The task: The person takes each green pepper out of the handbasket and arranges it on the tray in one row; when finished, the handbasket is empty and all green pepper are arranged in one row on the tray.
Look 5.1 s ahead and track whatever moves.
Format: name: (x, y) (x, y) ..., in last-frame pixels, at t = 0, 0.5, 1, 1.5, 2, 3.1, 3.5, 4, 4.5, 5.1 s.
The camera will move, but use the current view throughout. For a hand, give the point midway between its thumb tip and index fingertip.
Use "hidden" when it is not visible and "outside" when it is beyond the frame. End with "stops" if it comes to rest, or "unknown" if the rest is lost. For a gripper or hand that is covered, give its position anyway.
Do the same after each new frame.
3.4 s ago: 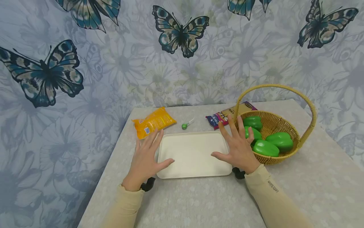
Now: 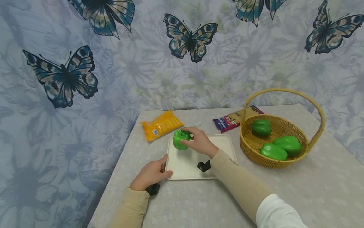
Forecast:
dark green bell pepper: (262, 127) (262, 127) (262, 127) (262, 127) (262, 127) (255, 128) (255, 129) (253, 129) (251, 132) (251, 131)
right hand: (176, 136) (171, 134) (173, 133) (211, 117) (252, 110) (252, 120) (253, 122) (250, 121) (246, 123) (242, 126)

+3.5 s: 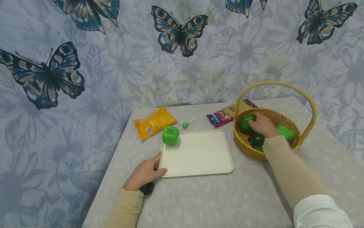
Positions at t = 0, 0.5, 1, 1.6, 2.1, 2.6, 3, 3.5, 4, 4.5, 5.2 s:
dark green bell pepper: (247, 124) (246, 124) (244, 127) (244, 126) (246, 121) (229, 121) (194, 132) (188, 135) stops
right hand: (246, 116) (243, 116) (238, 118) (235, 121) (239, 117) (220, 118) (187, 131) (180, 132) (179, 132) (178, 132) (230, 118)

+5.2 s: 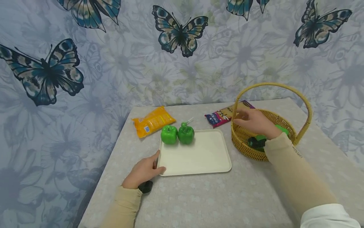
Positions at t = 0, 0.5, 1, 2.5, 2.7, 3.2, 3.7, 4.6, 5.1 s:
green bell pepper: (261, 141) (257, 144) (256, 139) (248, 125) (246, 125) (247, 125) (246, 126) (248, 120) (221, 126)
right hand: (228, 118) (240, 136) (240, 128) (239, 120) (238, 120) (239, 120) (238, 121) (240, 115) (212, 122)

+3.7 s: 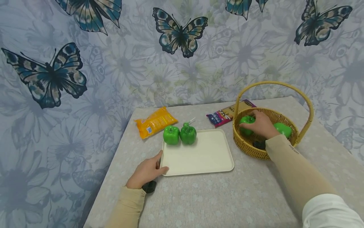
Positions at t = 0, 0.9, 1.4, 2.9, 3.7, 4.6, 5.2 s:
green bell pepper: (247, 125) (249, 119) (222, 125) (205, 134) stops
green bell pepper: (282, 131) (282, 131) (282, 131) (282, 131) (273, 137) (269, 140) (265, 135)
right hand: (240, 120) (241, 114) (213, 122) (199, 127) (259, 119) (255, 124) (255, 122)

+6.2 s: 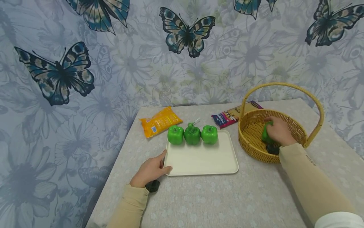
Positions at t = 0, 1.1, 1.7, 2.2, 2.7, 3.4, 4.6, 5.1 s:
green bell pepper: (268, 132) (264, 131) (263, 128) (260, 128) (260, 128) (260, 127) (246, 121) (229, 129)
right hand: (261, 121) (258, 124) (262, 118) (255, 120) (254, 121) (253, 120) (240, 116) (223, 126)

